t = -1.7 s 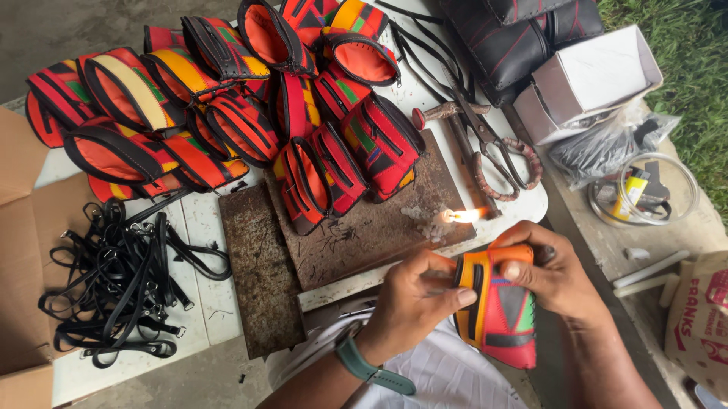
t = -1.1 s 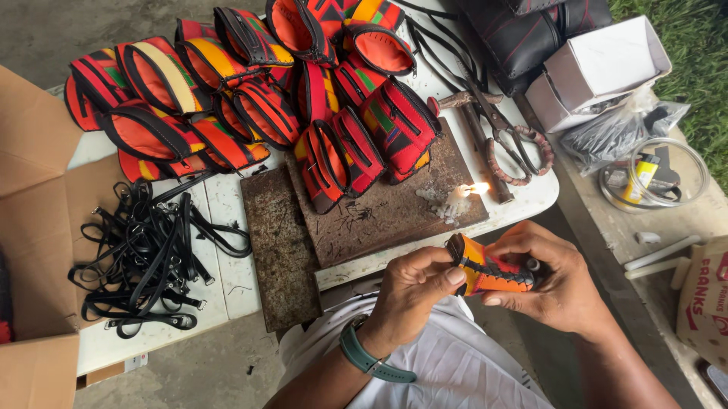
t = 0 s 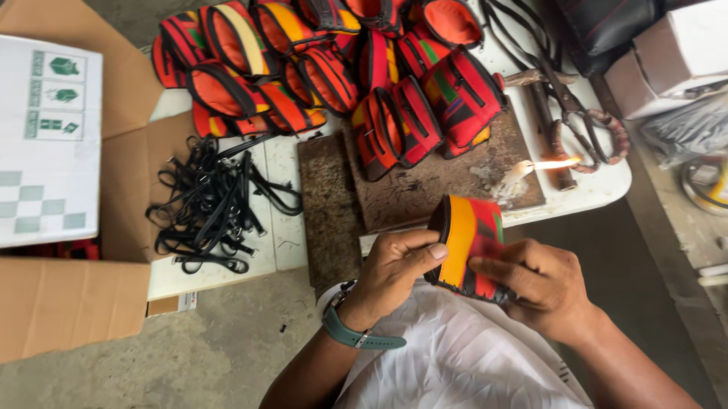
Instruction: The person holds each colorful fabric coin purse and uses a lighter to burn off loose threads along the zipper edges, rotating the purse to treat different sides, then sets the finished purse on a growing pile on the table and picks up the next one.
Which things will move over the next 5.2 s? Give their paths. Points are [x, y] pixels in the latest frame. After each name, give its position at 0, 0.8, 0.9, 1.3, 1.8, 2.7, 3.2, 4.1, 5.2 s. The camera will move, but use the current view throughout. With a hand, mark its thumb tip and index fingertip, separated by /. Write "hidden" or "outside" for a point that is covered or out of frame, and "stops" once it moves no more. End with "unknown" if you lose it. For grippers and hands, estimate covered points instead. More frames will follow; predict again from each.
patchwork coin purse with yellow band: [470, 248] [440, 225] [432, 232] [403, 230] [389, 220] [390, 243] [432, 268] [421, 228] [390, 201]
dark metal rod tool: hidden [478, 247] [474, 252] hidden hidden [459, 252] [505, 270] hidden hidden
left hand: [445, 249]/[436, 266] [418, 242]/[424, 219] [416, 225]/[426, 212] [398, 220]/[409, 211] [402, 203]/[384, 191] [378, 261]/[381, 257] [408, 264]/[406, 253] [407, 226]/[407, 226] [383, 226]/[388, 215]
right hand: [504, 293]/[479, 264] [441, 264]/[441, 236] [446, 280]/[441, 234] [423, 224]/[407, 199] [393, 216]/[392, 199] [411, 261]/[432, 245] [448, 276]/[477, 267] [445, 236]/[431, 203] [400, 217]/[394, 212]

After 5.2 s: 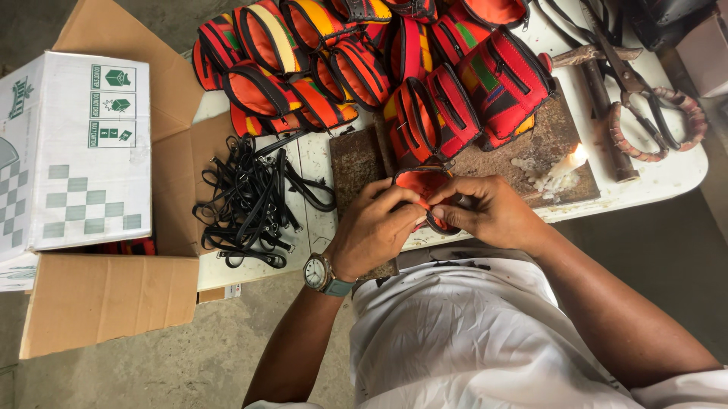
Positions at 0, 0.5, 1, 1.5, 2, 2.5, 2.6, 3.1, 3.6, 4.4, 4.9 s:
patchwork coin purse with yellow band: [425, 195] [424, 194] [436, 197] [436, 195] [438, 195] [442, 196] [442, 195] [443, 196] [439, 193] [433, 188] [434, 189]
left hand: [419, 222]/[424, 210] [421, 215]/[420, 207] [432, 214]/[430, 212] [433, 213]/[435, 205] [430, 203]/[435, 195] [426, 209]/[452, 201] [429, 209]/[445, 203] [432, 206]/[442, 183] [432, 212]/[429, 211] [436, 219]/[434, 212] [432, 228]/[432, 221]
right hand: [437, 212]/[430, 206] [443, 208]/[441, 200] [457, 210]/[458, 201] [453, 209]/[456, 197] [454, 203]/[455, 181] [464, 217]/[470, 183] [464, 217]/[470, 183] [465, 215]/[470, 191] [461, 216]/[455, 177] [451, 211]/[437, 196] [462, 214]/[459, 206]

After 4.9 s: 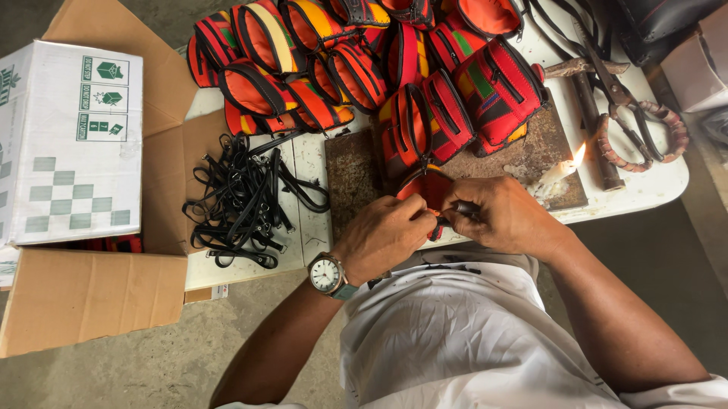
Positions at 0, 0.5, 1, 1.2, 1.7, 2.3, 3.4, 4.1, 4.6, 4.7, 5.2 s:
patchwork coin purse with yellow band: [428, 193] [423, 196] [427, 195] [437, 217] [495, 268] [581, 237] [592, 230] [596, 228] [594, 228] [594, 229] [590, 241]
dark metal rod tool: [466, 209] [460, 215] [467, 208] [490, 222] [564, 246] [657, 239] [675, 237] [678, 237] [676, 235] [676, 235] [705, 219]
left hand: [426, 232]/[426, 225] [422, 237]/[420, 238] [420, 224]/[426, 211] [427, 228]/[430, 216] [472, 265]/[476, 243] [556, 223]/[557, 211] [577, 215]/[569, 208] [577, 218]/[568, 208] [578, 216]/[567, 209] [578, 217]/[566, 209] [561, 235]/[562, 228]
right hand: [455, 218]/[452, 210] [453, 223]/[451, 210] [453, 217]/[446, 204] [462, 247]/[462, 206] [519, 281]/[545, 263] [604, 232]/[627, 226] [623, 220]/[658, 220] [624, 220]/[659, 217] [622, 220]/[655, 218] [623, 220]/[654, 217] [632, 249]/[671, 212]

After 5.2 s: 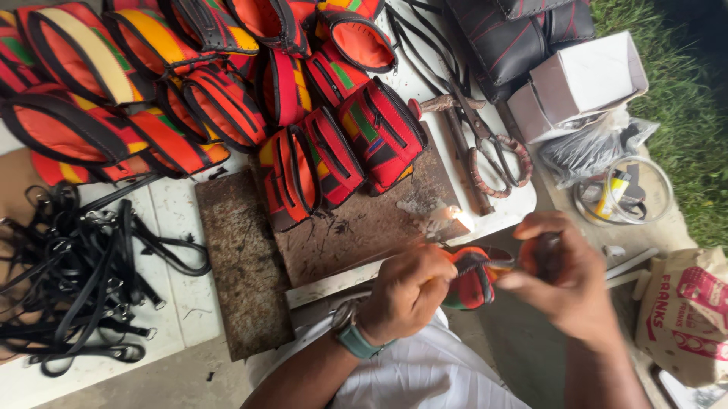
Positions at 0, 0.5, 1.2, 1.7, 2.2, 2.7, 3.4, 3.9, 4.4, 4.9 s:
patchwork coin purse with yellow band: [470, 277] [404, 287] [398, 281] [416, 300] [446, 270] [439, 264] [445, 265] [447, 262] [448, 261] [448, 267]
dark metal rod tool: [546, 245] [504, 305] [562, 268] [552, 246] [546, 233] [532, 242] [530, 228] [532, 227] [531, 226] [544, 228]
left hand: [446, 272]/[447, 269] [397, 320]/[405, 323] [388, 312]/[397, 315] [401, 309]/[415, 310] [427, 255]/[435, 251] [423, 242]/[422, 239] [428, 248]/[430, 242] [427, 244]/[432, 238] [425, 242]/[431, 236] [429, 254]/[435, 249]
right hand: [501, 275]/[523, 239] [461, 313]/[475, 305] [512, 287]/[519, 256] [426, 295]/[430, 283] [523, 214]/[501, 212] [540, 222]/[513, 235] [513, 232]/[521, 224] [516, 231]/[528, 224] [517, 229]/[528, 223] [530, 234]/[554, 213]

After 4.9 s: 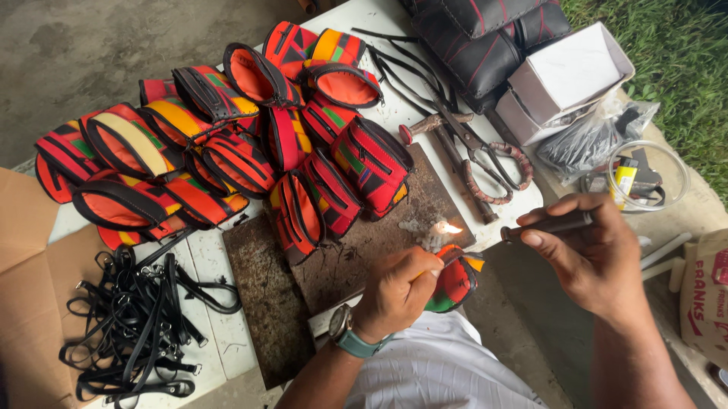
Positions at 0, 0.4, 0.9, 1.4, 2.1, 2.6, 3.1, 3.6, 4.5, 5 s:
patchwork coin purse with yellow band: [453, 278] [419, 304] [386, 334] [340, 311] [367, 345] [430, 330] [178, 185] [163, 191] [166, 193] [165, 206]
red and orange zippered coin purse: [295, 216] [295, 216] [295, 216] [295, 216] [295, 216] [295, 216] [295, 216] [295, 216] [330, 294] [336, 323]
dark metal rod tool: [547, 226] [494, 287] [433, 303] [465, 260] [412, 290] hidden hidden hidden [353, 256] [369, 283]
left hand: [434, 268]/[436, 263] [412, 320]/[421, 321] [385, 346]/[384, 351] [348, 340]/[343, 348] [336, 343]/[325, 317] [396, 347]/[416, 329] [175, 152]/[174, 139] [150, 178]/[108, 164] [174, 169]/[131, 163] [194, 229]/[162, 207]
right hand: [533, 234]/[554, 210] [484, 304]/[500, 262] [424, 314]/[433, 289] [451, 279]/[480, 257] [397, 319]/[404, 304] [415, 259]/[409, 267] [408, 249]/[392, 262] [311, 248]/[315, 208] [338, 278]/[355, 265] [353, 308]/[369, 283]

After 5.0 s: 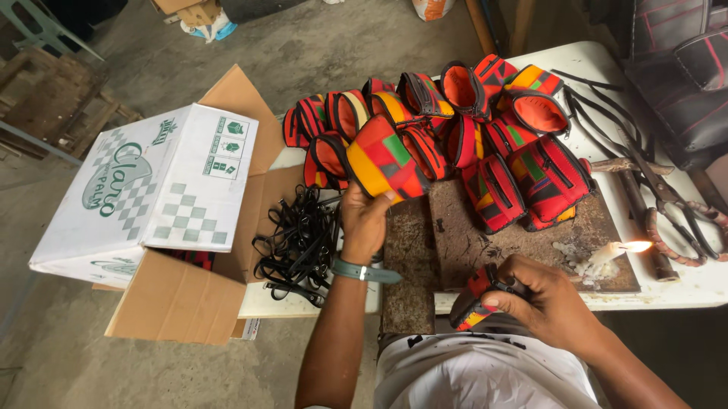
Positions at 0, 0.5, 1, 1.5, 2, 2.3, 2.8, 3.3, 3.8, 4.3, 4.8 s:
patchwork coin purse with yellow band: [384, 159] [411, 230] [415, 212] [412, 215] [439, 227] [441, 230] [456, 251] [457, 267] [491, 306] [558, 333] [600, 340]
red and orange zippered coin purse: [478, 299] [494, 302] [482, 288] [493, 255] [500, 241] [499, 240] [504, 233] stops
dark metal rod tool: [511, 286] [534, 290] hidden hidden hidden hidden hidden hidden [567, 329] [667, 358] [714, 362]
left hand: [394, 183]/[383, 159] [409, 200]/[419, 176] [395, 201]/[406, 181] [403, 231]/[389, 205] [436, 244]/[417, 213] [440, 246]/[420, 217] [465, 283]/[480, 271] [469, 296]/[483, 281] [509, 333]/[517, 323] [498, 341]/[479, 295] [560, 337]/[554, 269]
right hand: [488, 301]/[509, 288] [513, 303]/[526, 294] [494, 288]/[514, 274] [477, 300]/[488, 278] [483, 285]/[504, 269] [483, 286]/[504, 271] [491, 284]/[502, 269] [498, 290]/[502, 268] [523, 333]/[521, 287] [603, 363]/[592, 324] [644, 369]/[646, 320]

